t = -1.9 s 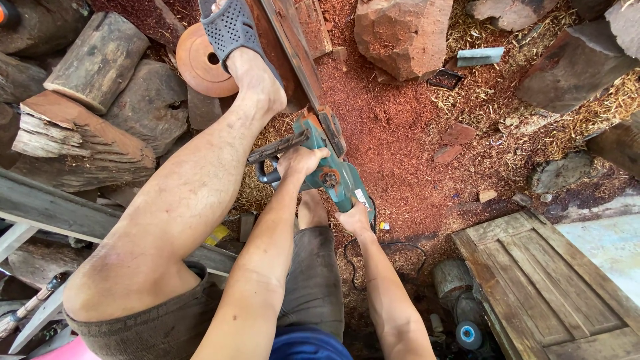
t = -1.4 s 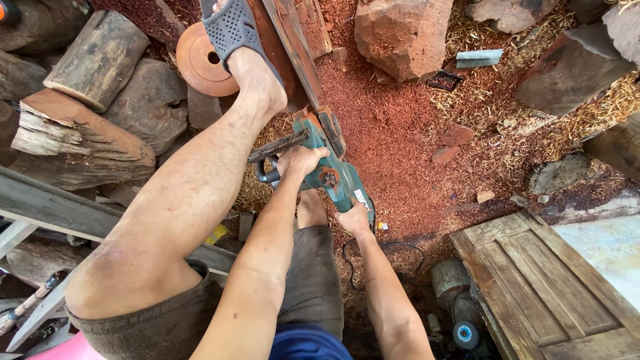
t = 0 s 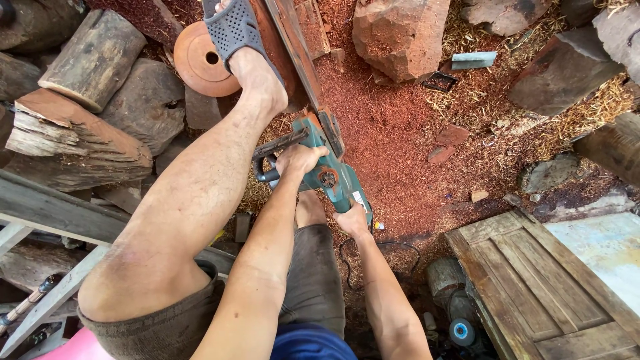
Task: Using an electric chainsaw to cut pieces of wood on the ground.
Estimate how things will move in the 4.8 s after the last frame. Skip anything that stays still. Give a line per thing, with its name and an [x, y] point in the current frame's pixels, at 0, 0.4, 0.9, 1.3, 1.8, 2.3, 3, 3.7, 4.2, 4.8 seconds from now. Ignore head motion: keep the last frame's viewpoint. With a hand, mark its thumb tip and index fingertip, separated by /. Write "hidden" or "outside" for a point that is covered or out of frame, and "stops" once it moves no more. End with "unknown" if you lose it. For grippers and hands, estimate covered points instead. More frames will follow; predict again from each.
right hand: [336, 214]/[341, 203] [335, 214]/[341, 204] [336, 214]/[341, 206] [336, 215]/[341, 206] [327, 207]/[338, 201] [332, 206]/[338, 196] [331, 201]/[335, 189] [332, 199]/[339, 185] [335, 197]/[338, 187] [335, 200]/[338, 191]

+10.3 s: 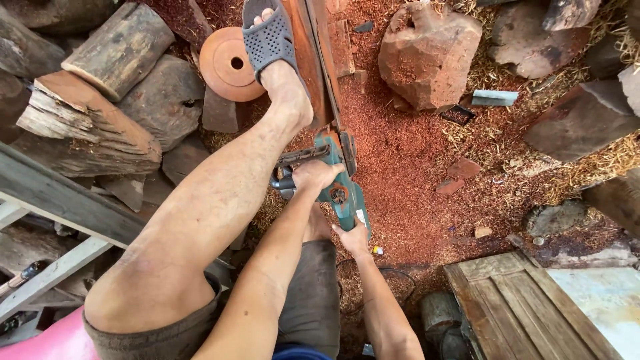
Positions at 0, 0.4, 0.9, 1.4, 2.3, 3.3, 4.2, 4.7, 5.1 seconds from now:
left hand: [344, 166]/[321, 173] [328, 185]/[315, 176] [322, 184]/[318, 180] [320, 185]/[317, 185] [320, 185]/[315, 185] [321, 183]/[316, 180] stops
right hand: [333, 226]/[346, 217] [339, 229]/[345, 222] [341, 230]/[346, 225] [340, 231]/[345, 226] [342, 232]/[346, 227] stops

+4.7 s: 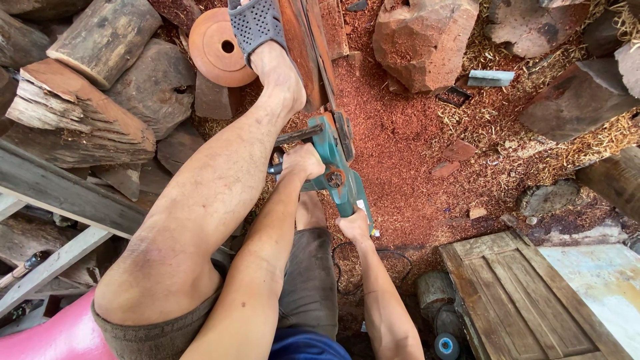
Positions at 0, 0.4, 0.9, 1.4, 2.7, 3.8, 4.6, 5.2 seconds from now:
left hand: [315, 166]/[311, 164] [313, 165]/[311, 164] [315, 164]/[311, 161] [316, 163]/[313, 160] [333, 151]/[307, 156] [334, 146]/[310, 152] [329, 145]/[303, 150] [332, 144]/[312, 138]
right hand: [340, 220]/[343, 215] [339, 220]/[343, 216] [341, 220]/[344, 216] [342, 220]/[346, 214] [331, 205]/[332, 192] [334, 204]/[335, 191] [332, 197]/[333, 187] [330, 193]/[330, 182]

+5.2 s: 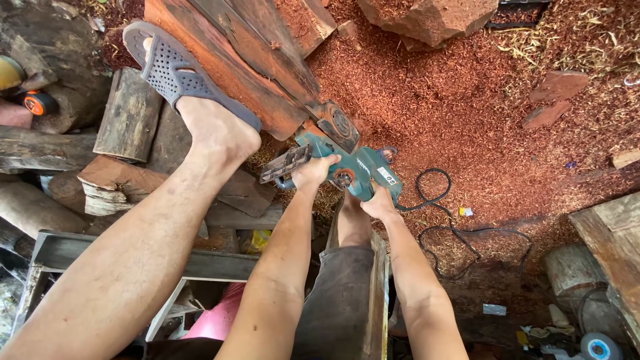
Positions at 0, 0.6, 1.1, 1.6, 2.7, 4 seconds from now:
teal electric chainsaw: [344, 162] [343, 159] [342, 160] [351, 189] [350, 187] [352, 195]
left hand: [339, 157]/[323, 154] [337, 154]/[323, 159] [336, 154]/[319, 164] [345, 189]/[335, 188] [342, 186]/[325, 187] [348, 192]/[328, 190]
right hand: [364, 201]/[364, 188] [363, 201]/[362, 185] [363, 206]/[365, 185] [365, 237]/[378, 220] [372, 245]/[376, 234] [375, 253]/[381, 238]

